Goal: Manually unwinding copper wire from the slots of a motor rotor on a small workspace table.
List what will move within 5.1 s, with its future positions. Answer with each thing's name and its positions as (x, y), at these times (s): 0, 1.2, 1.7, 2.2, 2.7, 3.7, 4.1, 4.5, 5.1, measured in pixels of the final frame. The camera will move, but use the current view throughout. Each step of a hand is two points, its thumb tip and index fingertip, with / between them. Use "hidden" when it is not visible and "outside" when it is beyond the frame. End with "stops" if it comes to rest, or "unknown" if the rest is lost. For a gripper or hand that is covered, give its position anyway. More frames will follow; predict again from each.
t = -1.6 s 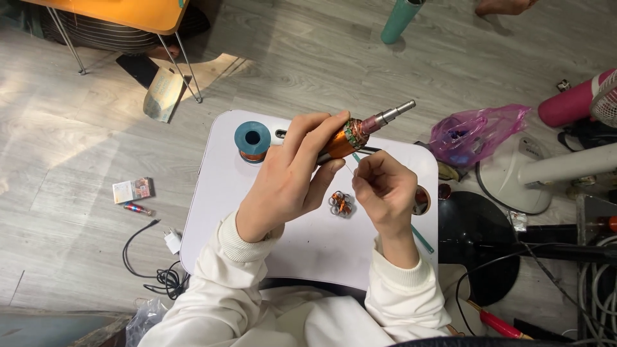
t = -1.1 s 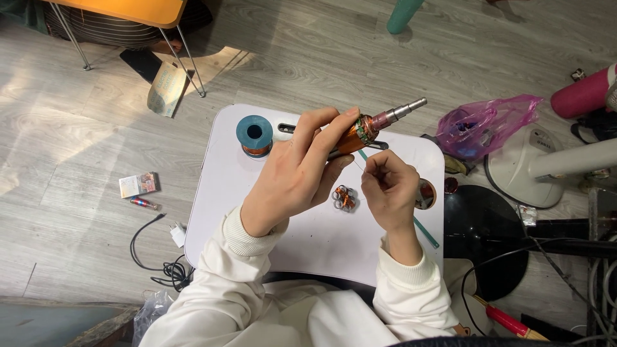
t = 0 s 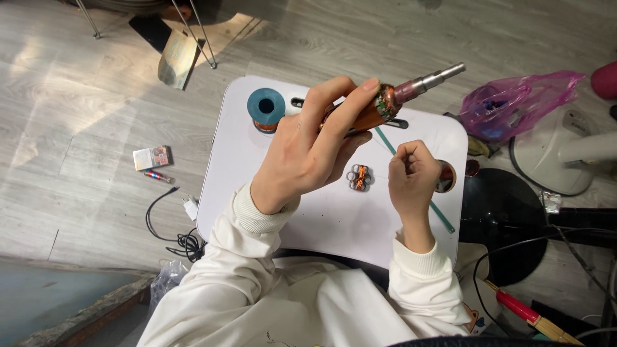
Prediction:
copper-wound motor rotor with steel shaft: (371, 110) (348, 107) (292, 86) (366, 99) (384, 114) (387, 121) (389, 118) (386, 124) (378, 129)
small metal ring bobbin wrapped with copper wire: (360, 177) (370, 181) (380, 174) (380, 160) stops
left hand: (362, 122)/(368, 84) (338, 121)/(337, 82) (290, 112)/(277, 58) (361, 120)/(367, 66) (370, 124)/(390, 86) (381, 135)/(401, 96) (394, 142)/(403, 86) (390, 149)/(398, 91) (389, 150)/(391, 97)
right hand: (401, 162)/(396, 165) (399, 152)/(398, 155) (396, 146)/(392, 152) (386, 137)/(393, 109) (397, 134)/(398, 143) (396, 139)/(393, 136) (397, 139)/(395, 143) (394, 143)/(394, 150) (390, 147)/(388, 144)

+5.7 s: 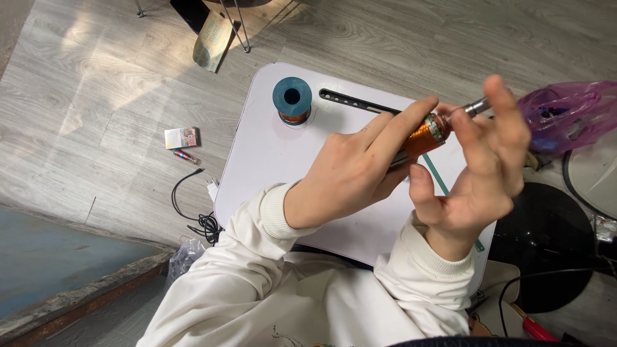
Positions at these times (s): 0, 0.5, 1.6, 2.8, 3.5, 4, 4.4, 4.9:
copper-wound motor rotor with steel shaft: (421, 138) (426, 148) (410, 131) (417, 151) (429, 158) (422, 156) (419, 156) (413, 145)
left hand: (414, 145)/(426, 105) (421, 151)/(429, 111) (412, 148)/(421, 100) (403, 147)/(431, 115) (411, 150)/(436, 120) (417, 149)/(429, 121) (416, 159)/(427, 121) (409, 161)/(417, 111)
right hand: (423, 163)/(457, 115) (416, 169)/(439, 122) (460, 148)/(511, 104) (410, 172)/(427, 134) (411, 169)/(441, 140) (407, 168)/(435, 138) (407, 165)/(433, 138) (429, 166)/(470, 127)

